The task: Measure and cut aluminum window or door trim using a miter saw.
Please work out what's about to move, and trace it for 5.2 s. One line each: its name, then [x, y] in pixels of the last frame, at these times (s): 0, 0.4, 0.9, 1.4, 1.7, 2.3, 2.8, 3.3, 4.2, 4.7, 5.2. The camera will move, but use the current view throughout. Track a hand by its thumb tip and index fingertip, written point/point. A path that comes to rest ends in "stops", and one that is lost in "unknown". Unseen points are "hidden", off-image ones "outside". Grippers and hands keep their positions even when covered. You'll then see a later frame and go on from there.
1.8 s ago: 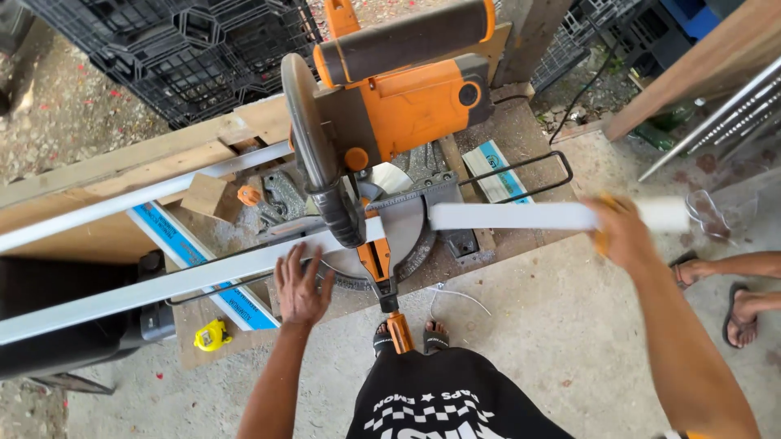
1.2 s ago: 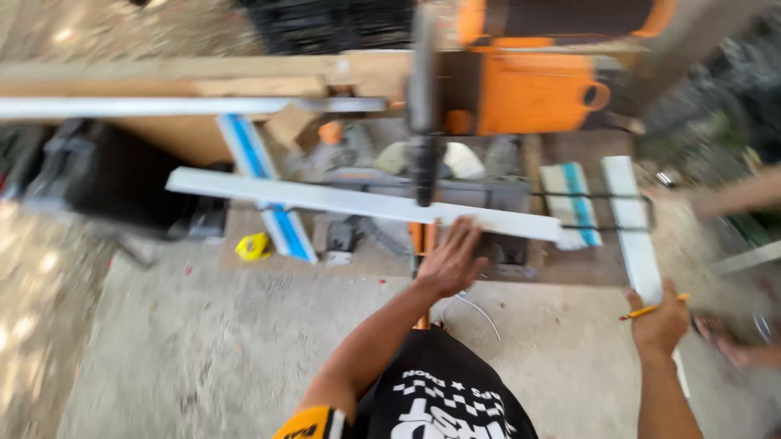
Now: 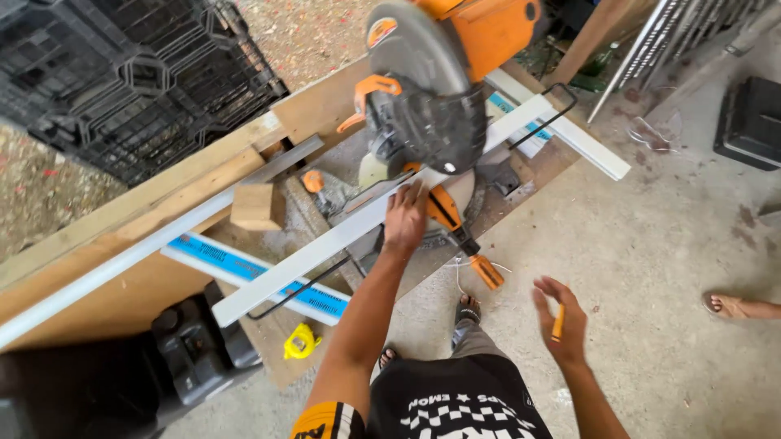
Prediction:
yellow tape measure: [300, 343] [302, 336] [359, 340] [311, 317] [224, 309] [216, 299] [213, 304] [198, 309] [204, 322] [291, 357] [290, 315]
yellow pencil: [559, 322] [499, 311] [388, 292] [518, 185] [570, 93] [571, 97] [442, 220] [404, 205] [450, 277] hidden hidden
orange and gray miter saw head: [445, 67] [445, 67] [445, 67] [445, 67] [445, 67] [445, 67] [445, 67] [445, 67] [445, 67] [445, 67] [458, 56]
left hand: [417, 210]/[423, 191] [319, 356]/[310, 330] [367, 342]/[351, 303] [325, 318]/[326, 306] [240, 305]/[232, 293] [239, 302]/[218, 295] [233, 303]/[220, 308] [227, 301]/[216, 306] [266, 313]/[261, 312] [344, 348]/[325, 308] [327, 307]/[311, 290]
right hand: [541, 294]/[545, 280] [478, 298]/[476, 288] [367, 332]/[367, 328] [492, 193]/[504, 180] [548, 99]/[550, 100] [544, 100]/[558, 104] [402, 222]/[400, 221] [376, 211]/[382, 209] [412, 259]/[401, 249] unknown

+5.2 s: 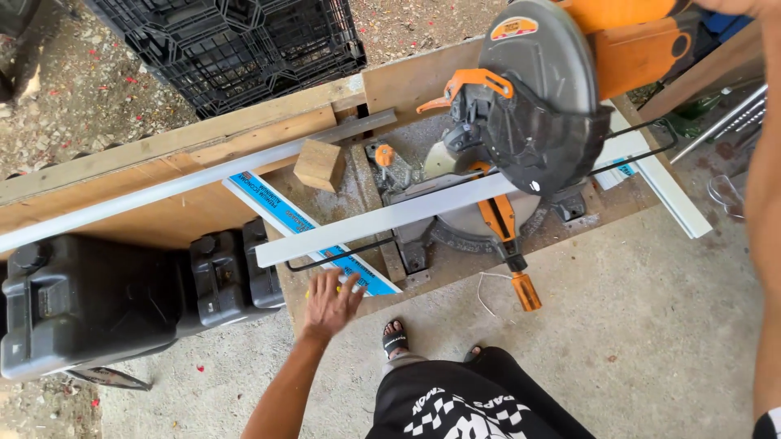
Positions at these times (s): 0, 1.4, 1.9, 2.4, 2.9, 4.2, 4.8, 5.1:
long white aluminum strip: [454, 198] [437, 206] [446, 210] [454, 212] [467, 216] [600, 154] [625, 142] [602, 152]
short white aluminum offcut: hidden hidden hidden hidden hidden [365, 277] [346, 165] [362, 175]
yellow pencil: hidden [633, 202] [630, 210] [627, 213] [622, 215] hidden [603, 184] [597, 167]
orange and gray miter saw head: [574, 73] [577, 156] [571, 158] [565, 155] [561, 157] hidden [570, 63] [570, 63]
left hand: [361, 286]/[350, 266] [424, 222]/[376, 210] [425, 223]/[382, 205] [426, 224]/[383, 206] [424, 222]/[381, 205] [359, 288]/[341, 281] [337, 188]/[331, 158] [352, 195]/[350, 167]
right hand: [720, 119]/[755, 97] [616, 192]/[639, 195] [613, 202]/[636, 204] [614, 207]/[633, 207] [611, 206]/[630, 208] unknown

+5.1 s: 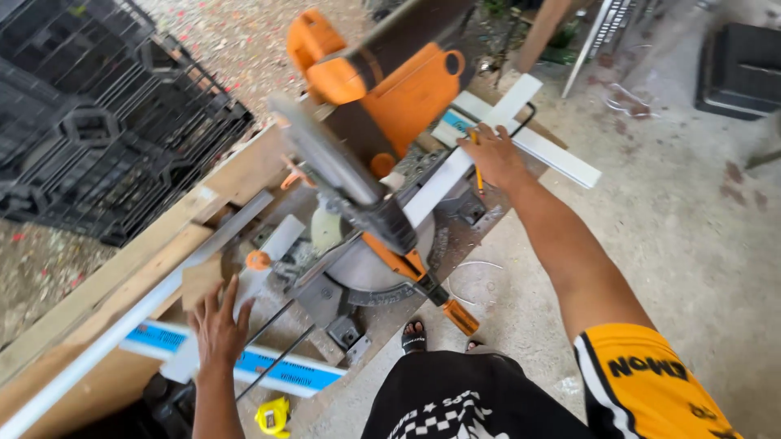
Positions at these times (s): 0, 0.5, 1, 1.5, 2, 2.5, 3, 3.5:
white aluminum strip: [533, 144] [533, 144] [560, 141] outside outside outside outside outside
long white aluminum strip: [471, 151] [597, 117] [615, 172] outside outside outside outside outside
short white aluminum offcut: [244, 289] [266, 297] [266, 297] hidden hidden hidden hidden hidden
yellow tape measure: [273, 417] [287, 408] [537, 377] outside outside outside hidden hidden
yellow pencil: [477, 162] [609, 147] [611, 188] outside outside outside outside outside
left hand: [252, 303]/[237, 277] [292, 407]/[262, 413] unknown
right hand: [480, 158]/[464, 139] [585, 148]/[596, 120] [601, 198]/[615, 168] outside outside outside outside outside

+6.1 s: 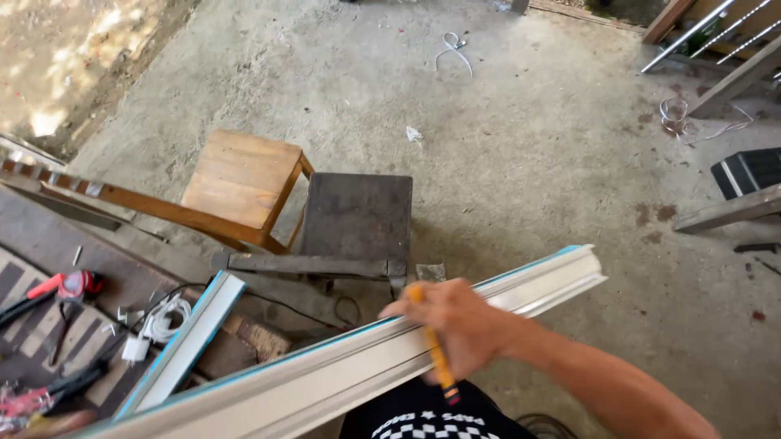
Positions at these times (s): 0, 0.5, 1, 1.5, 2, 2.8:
yellow tape measure: hidden [463, 189] outside outside outside outside
yellow pencil: [434, 346] [548, 209] [633, 181] [596, 54] outside outside
wide aluminum channel with blue film: [330, 380] [364, 181] [531, 181] [540, 125] outside outside
right hand: [430, 375]/[386, 318] [525, 233]/[519, 176] [609, 186]/[629, 151] [579, 70]/[594, 32] outside outside

